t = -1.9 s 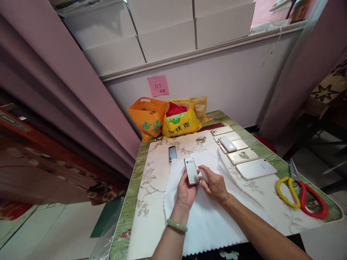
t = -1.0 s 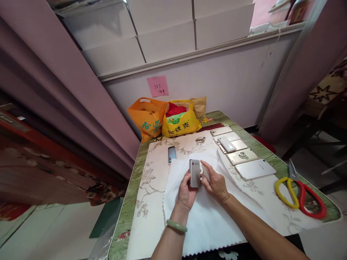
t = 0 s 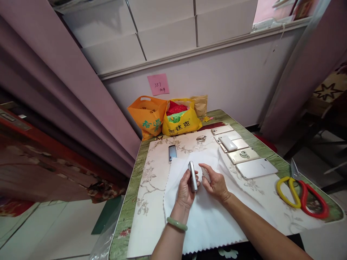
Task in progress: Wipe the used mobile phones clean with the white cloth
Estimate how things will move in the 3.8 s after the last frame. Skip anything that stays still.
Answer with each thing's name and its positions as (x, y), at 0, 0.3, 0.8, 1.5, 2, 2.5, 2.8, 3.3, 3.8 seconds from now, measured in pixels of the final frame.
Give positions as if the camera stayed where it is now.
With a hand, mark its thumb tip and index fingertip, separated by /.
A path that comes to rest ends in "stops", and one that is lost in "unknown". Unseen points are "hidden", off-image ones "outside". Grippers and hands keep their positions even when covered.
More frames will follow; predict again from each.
silver keypad phone: (193, 176) (194, 175) (196, 176) (192, 172) (193, 173) (198, 175) (193, 171) (187, 171) (192, 174)
small clear spray bottle: (205, 174) (204, 177) (206, 172) (204, 175) (204, 177) (209, 173) (203, 181) (202, 180) (202, 172)
left hand: (190, 172)/(192, 168) (192, 173)/(191, 167) (192, 172)/(191, 165) (189, 171)/(191, 167) (191, 172)/(190, 166) (196, 174)/(194, 166) (188, 172)/(190, 167) (184, 170)/(186, 166) (189, 172)/(193, 168)
right hand: (206, 178)/(201, 166) (203, 180)/(198, 169) (206, 175)/(203, 162) (204, 179)/(199, 167) (205, 181)/(199, 169) (208, 175)/(205, 164) (204, 185)/(196, 174) (203, 183)/(196, 173) (202, 176)/(198, 165)

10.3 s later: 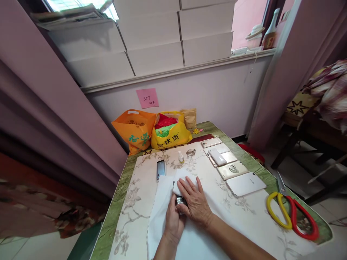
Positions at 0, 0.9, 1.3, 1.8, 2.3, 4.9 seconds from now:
silver keypad phone: (179, 200) (180, 199) (178, 198) (179, 200) (180, 201) (180, 211)
white cloth with scalloped edges: (191, 228) (188, 219) (188, 221) (190, 224) (190, 227) (189, 234)
right hand: (177, 205)/(178, 184) (177, 205)/(177, 184) (181, 202)/(179, 191) (178, 204)/(178, 184) (179, 203)/(178, 185) (182, 210)/(176, 196)

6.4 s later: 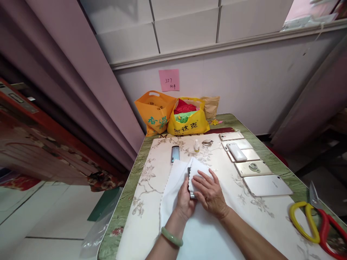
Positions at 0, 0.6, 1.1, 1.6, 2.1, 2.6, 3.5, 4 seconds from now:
right hand: (196, 191)/(191, 180) (195, 192)/(190, 180) (197, 190)/(191, 180) (197, 189)/(191, 180) (197, 190)/(191, 181) (198, 188)/(192, 180) (198, 185)/(194, 174) (197, 186)/(193, 173)

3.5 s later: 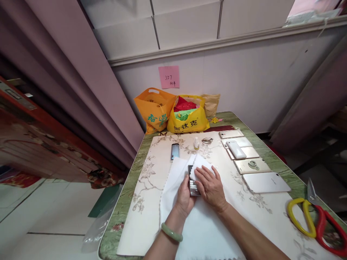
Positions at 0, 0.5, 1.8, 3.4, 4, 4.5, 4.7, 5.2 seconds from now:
silver keypad phone: (193, 181) (193, 182) (189, 179) hidden (187, 176) (186, 177) (192, 187) (192, 188)
right hand: (197, 182)/(193, 172) (196, 183)/(193, 171) (195, 191)/(189, 181) (192, 194)/(186, 183) (196, 191)/(190, 183) (193, 191)/(186, 182) (195, 184)/(190, 172) (196, 186)/(189, 176)

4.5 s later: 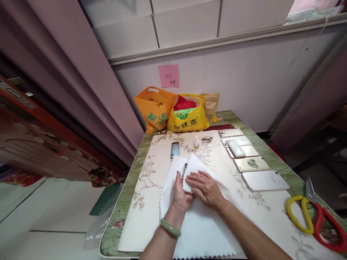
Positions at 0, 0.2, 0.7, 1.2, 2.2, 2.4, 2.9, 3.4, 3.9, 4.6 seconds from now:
silver keypad phone: (186, 176) (192, 185) (192, 186) (191, 186) (189, 186) (184, 177) (186, 181) (187, 185) (189, 184) (191, 183)
left hand: (181, 171)/(189, 169) (184, 170)/(193, 167) (183, 170)/(192, 168) (178, 171)/(191, 170) (180, 171)/(191, 170) (180, 171)/(190, 170) (188, 173)/(192, 171) (187, 173)/(190, 169) (187, 175)/(191, 172) (185, 172)/(191, 170)
right hand: (193, 189)/(186, 180) (195, 182)/(190, 170) (195, 184)/(189, 174) (195, 196)/(186, 189) (194, 188)/(187, 179) (196, 199)/(187, 189) (195, 193)/(187, 177) (191, 195)/(189, 169) (194, 199)/(186, 176) (192, 186)/(188, 172)

